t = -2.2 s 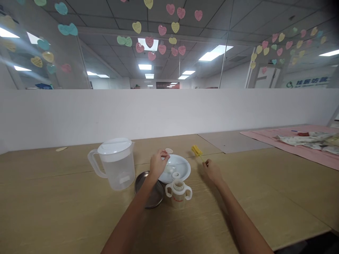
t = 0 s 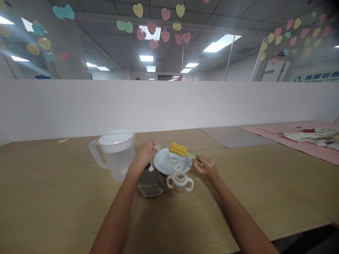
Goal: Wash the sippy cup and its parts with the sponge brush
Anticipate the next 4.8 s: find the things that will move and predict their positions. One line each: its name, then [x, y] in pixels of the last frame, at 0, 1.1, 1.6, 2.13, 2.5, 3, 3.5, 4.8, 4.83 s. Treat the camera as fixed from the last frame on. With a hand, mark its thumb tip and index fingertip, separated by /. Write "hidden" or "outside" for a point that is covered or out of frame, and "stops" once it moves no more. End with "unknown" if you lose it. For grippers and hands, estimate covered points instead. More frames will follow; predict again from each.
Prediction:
yellow sponge brush: [187, 154] [189, 150] [188, 153] [189, 152] [190, 154] [194, 149] [193, 148] [190, 154] [190, 154]
clear dome cap: [168, 162] hidden [167, 140] [177, 145] [177, 147] [151, 169] hidden [150, 172] [150, 172]
weighted straw with clear disc: [153, 157] [145, 186] stops
left hand: [155, 151]/[158, 148] [172, 165]/[175, 158] [163, 137]/[164, 134] [183, 147]/[180, 141] [177, 151]/[179, 138] [150, 172]/[154, 167] unknown
right hand: [194, 161]/[195, 161] [195, 157]/[196, 159] [195, 160]/[195, 160] [196, 160]/[195, 159] [192, 158]/[197, 162] [197, 154]/[202, 161] [197, 154]/[201, 161] [195, 158]/[200, 164] [195, 158]/[201, 164]

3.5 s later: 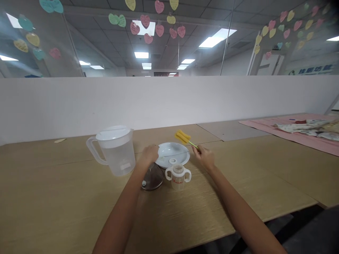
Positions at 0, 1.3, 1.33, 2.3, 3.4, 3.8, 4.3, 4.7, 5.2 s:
yellow sponge brush: [190, 142] [188, 148] [188, 148] [188, 146] [187, 152] [188, 149] stops
white screw ring: [173, 161] [173, 161] [173, 161] hidden [172, 149] [154, 153] [153, 175] stops
right hand: [194, 148]/[198, 154] [192, 151]/[197, 157] [192, 151]/[198, 157] [192, 151]/[197, 156] [190, 155]/[194, 159] [192, 152]/[197, 157] stops

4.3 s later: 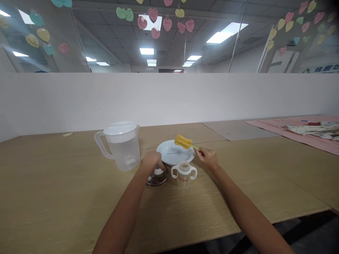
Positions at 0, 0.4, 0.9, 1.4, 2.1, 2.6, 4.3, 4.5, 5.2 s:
yellow sponge brush: [192, 145] [192, 144] [193, 145] [199, 140] [188, 151] [200, 139] hidden hidden [190, 141]
sippy cup with white handles: [184, 174] [184, 174] [185, 176] [175, 143] [166, 144] [158, 141] [185, 174] stops
weighted straw with clear disc: [149, 178] [149, 178] [149, 178] [149, 178] [149, 178] [149, 178] [147, 174] [147, 174] [171, 138]
thin wire straw brush: [175, 153] [175, 153] [175, 153] [175, 153] [175, 153] [175, 153] [170, 145] [168, 147] [197, 130]
left hand: [166, 172]/[159, 171] [176, 159]/[169, 158] [187, 182]/[191, 167] [180, 151]/[181, 133] [176, 147]/[182, 145] [169, 143]/[171, 139] [153, 172]/[150, 168] [151, 167]/[150, 165] [171, 139]/[173, 138]
right hand: [196, 150]/[200, 155] [197, 149]/[201, 154] [196, 149]/[201, 155] [203, 147]/[203, 151] [190, 152]/[192, 154] [206, 148]/[208, 151] [174, 138]/[174, 139] [170, 136]/[172, 144] [213, 121]/[193, 135]

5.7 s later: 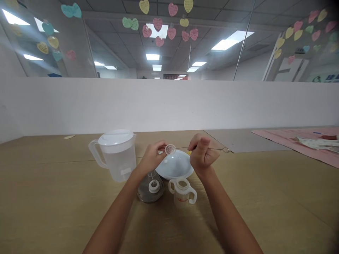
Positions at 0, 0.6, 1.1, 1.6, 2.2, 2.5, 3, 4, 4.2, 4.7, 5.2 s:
weighted straw with clear disc: [169, 150] [177, 145] [175, 148] [180, 146] [184, 153] [186, 155] [186, 148] [173, 150] [174, 149] [177, 157] [173, 173]
thin wire straw brush: [200, 148] [202, 142] [202, 144] [197, 140] [193, 143] [191, 144] [197, 139] [168, 171] stops
left hand: [171, 152]/[172, 151] [176, 146]/[175, 146] [175, 150]/[174, 149] [182, 149]/[183, 148] [188, 157]/[190, 156] [190, 156]/[193, 152] [185, 150]/[189, 149] [173, 152]/[169, 146] [174, 151]/[171, 147] [164, 168]/[160, 169] [156, 186]/[155, 184]
right hand: [203, 141]/[189, 153] [209, 134]/[197, 146] [208, 134]/[194, 147] [199, 132]/[190, 146] [196, 128]/[191, 142] [193, 128]/[188, 141] [214, 122]/[200, 135] [180, 152]/[181, 152] [174, 152]/[174, 152] [177, 157]/[175, 157] [174, 172]/[172, 173]

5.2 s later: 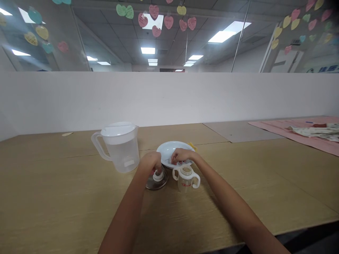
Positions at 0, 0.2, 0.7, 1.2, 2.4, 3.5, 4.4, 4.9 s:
white screw ring: [158, 176] [159, 177] [157, 161] [162, 140] [180, 134] [182, 136] [191, 160] [187, 169]
weighted straw with clear disc: [175, 162] [179, 148] [183, 147] [185, 153] [174, 148] [171, 140] hidden hidden
clear silicone spout: hidden hidden hidden [158, 138] hidden hidden hidden [186, 161]
left hand: [160, 174]/[159, 173] [157, 173]/[158, 173] [155, 158]/[157, 161] [156, 137]/[161, 136] [174, 130]/[170, 132] [179, 141]/[175, 140] [188, 181]/[179, 163] [189, 181]/[178, 162]
right hand: [175, 162]/[174, 163] [177, 146]/[175, 147] [180, 145]/[180, 147] [181, 152]/[180, 153] [169, 143]/[167, 132] [174, 138]/[173, 123] [185, 157]/[185, 157] [188, 165]/[182, 165]

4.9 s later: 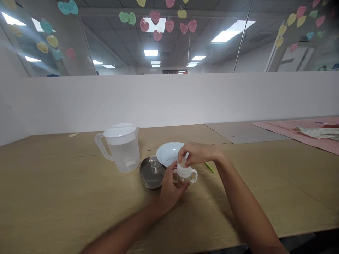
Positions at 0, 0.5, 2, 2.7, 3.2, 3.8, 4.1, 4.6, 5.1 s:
left hand: [187, 182]/[177, 163] [186, 182]/[178, 164] [184, 184]/[180, 164] [185, 184]/[180, 163] [186, 180]/[181, 165] [186, 179]/[179, 164] [186, 179]/[179, 164] [187, 179]/[179, 164] [186, 178]/[179, 170]
right hand: [186, 166]/[180, 166] [179, 167]/[179, 165] [189, 171]/[183, 158] [190, 168]/[184, 157] [187, 169]/[182, 161] [188, 163]/[180, 162] [187, 161]/[178, 163] unknown

